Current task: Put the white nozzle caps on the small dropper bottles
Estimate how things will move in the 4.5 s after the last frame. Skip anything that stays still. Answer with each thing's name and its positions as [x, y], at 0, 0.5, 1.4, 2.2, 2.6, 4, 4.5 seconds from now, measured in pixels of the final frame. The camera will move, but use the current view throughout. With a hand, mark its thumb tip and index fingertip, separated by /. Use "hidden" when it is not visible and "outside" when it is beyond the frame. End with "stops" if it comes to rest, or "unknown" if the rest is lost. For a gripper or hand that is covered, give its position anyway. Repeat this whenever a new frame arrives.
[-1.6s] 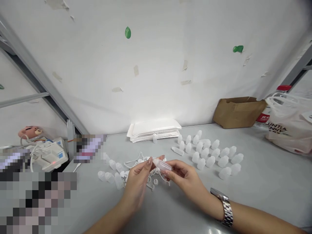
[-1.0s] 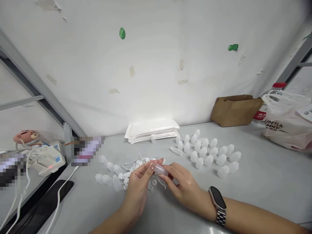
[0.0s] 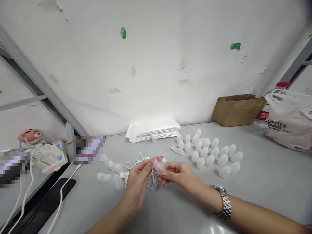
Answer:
small translucent dropper bottle: [159, 168] [162, 171] [163, 167] [162, 171] [162, 167] [150, 159] [154, 162]
white nozzle cap with tether: [154, 162] [156, 166] [155, 161] [155, 165] [155, 160] [170, 156] [176, 166]
left hand: [152, 159]/[158, 159] [155, 161]/[160, 160] [152, 158]/[160, 157] [157, 161]/[162, 162] [152, 158]/[161, 158] [153, 160]/[150, 149] [157, 163]/[156, 153]
right hand: [159, 171]/[159, 177] [162, 176]/[162, 176] [159, 170]/[159, 171] [161, 169]/[166, 182] [163, 164]/[162, 177] [171, 156]/[165, 150] [174, 166]/[172, 161]

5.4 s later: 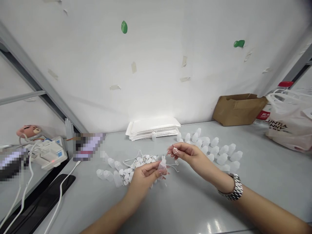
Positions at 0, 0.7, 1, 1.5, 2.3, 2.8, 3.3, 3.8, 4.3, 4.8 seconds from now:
small translucent dropper bottle: [162, 167] [165, 177] [167, 179] [163, 176] [161, 174] [160, 168] [152, 162] [152, 160] [158, 163] [155, 165]
white nozzle cap with tether: [175, 151] [168, 166] [169, 168] [168, 168] [168, 167] [165, 162] [151, 153] [152, 154] [160, 159] [161, 161]
left hand: [166, 168]/[166, 162] [168, 174]/[171, 173] [170, 178]/[173, 174] [166, 177]/[164, 159] [164, 175]/[162, 158] [160, 171]/[162, 157] [153, 158]/[156, 154] [157, 159]/[156, 155] [163, 167]/[160, 161] [155, 167]/[160, 158]
right hand: [174, 149]/[170, 150] [168, 165]/[164, 165] [166, 170]/[169, 171] [167, 166]/[176, 174] [169, 167]/[170, 171] [166, 157]/[171, 172] [162, 164]/[159, 166] [166, 162]/[166, 160] [170, 158]/[169, 158] [172, 160]/[169, 161]

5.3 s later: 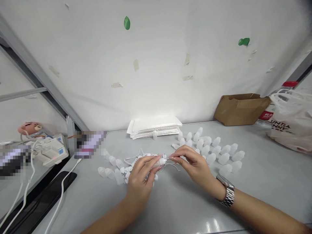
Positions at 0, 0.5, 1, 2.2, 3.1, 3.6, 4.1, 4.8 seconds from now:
small translucent dropper bottle: [157, 164] [157, 164] [157, 165] [159, 167] [150, 158] [152, 158] [157, 164] [158, 165]
white nozzle cap with tether: [163, 161] [163, 161] [163, 160] [165, 163] [152, 151] [154, 152] [163, 160] [164, 162]
left hand: [156, 166]/[162, 157] [163, 165]/[163, 157] [163, 166]/[164, 158] [164, 169]/[165, 160] [153, 155]/[155, 153] [154, 156]/[154, 152] [160, 165]/[162, 158] [160, 167]/[164, 159]
right hand: [174, 157]/[171, 159] [175, 152]/[176, 152] [174, 154]/[171, 153] [170, 154]/[172, 156] [166, 167]/[167, 169] [172, 156]/[173, 160] stops

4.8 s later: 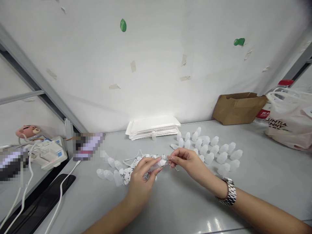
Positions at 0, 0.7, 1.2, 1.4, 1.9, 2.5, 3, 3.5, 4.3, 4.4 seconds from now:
right hand: [168, 156]/[172, 161] [168, 156]/[171, 161] [168, 155]/[169, 160] [169, 157]/[168, 158] [170, 160]/[169, 160] [174, 159]/[169, 162] [177, 165]/[168, 167] [172, 159]/[169, 158] [176, 161]/[170, 168] [176, 163]/[171, 171]

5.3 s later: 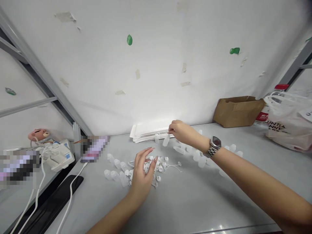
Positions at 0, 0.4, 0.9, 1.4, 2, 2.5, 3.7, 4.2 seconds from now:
small translucent dropper bottle: [179, 150] [179, 150] [179, 150] [176, 152] [169, 159] [167, 161] [169, 164] [169, 166]
white nozzle cap with tether: hidden hidden hidden [154, 166] [154, 156] [158, 158] [161, 161] [160, 163]
left hand: [154, 159]/[154, 150] [153, 159]/[154, 152] [149, 156]/[149, 159] [159, 167]/[154, 167] [154, 155]/[154, 156] [154, 156]/[156, 155] [160, 163]/[158, 155] [160, 162]/[161, 161]
right hand: [170, 131]/[171, 135] [163, 132]/[164, 132] [183, 151]/[179, 154] [183, 154]/[180, 156] [172, 164]/[168, 156] [171, 167]/[165, 159] [169, 169]/[165, 161] [169, 171]/[168, 167]

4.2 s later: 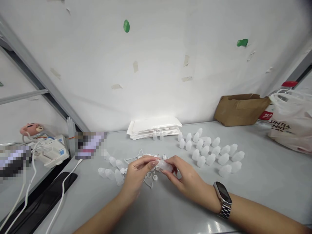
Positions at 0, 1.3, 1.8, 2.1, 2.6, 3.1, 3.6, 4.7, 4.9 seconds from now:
white nozzle cap with tether: [157, 162] [154, 162] [155, 161] [155, 162] [155, 160] [156, 161] [155, 156] stops
left hand: [157, 161]/[158, 160] [154, 160]/[158, 161] [153, 158]/[156, 158] [154, 157]/[159, 158] [154, 157]/[159, 156] [155, 158]/[161, 157] [150, 152]/[163, 159] [156, 159]/[161, 159] [150, 154]/[160, 157]
right hand: [166, 171]/[165, 166] [160, 174]/[159, 166] [164, 176]/[161, 164] [163, 176]/[161, 167] [164, 161]/[164, 174] [162, 168]/[162, 174] [164, 160]/[162, 172] [164, 168]/[162, 177] [167, 165]/[165, 175]

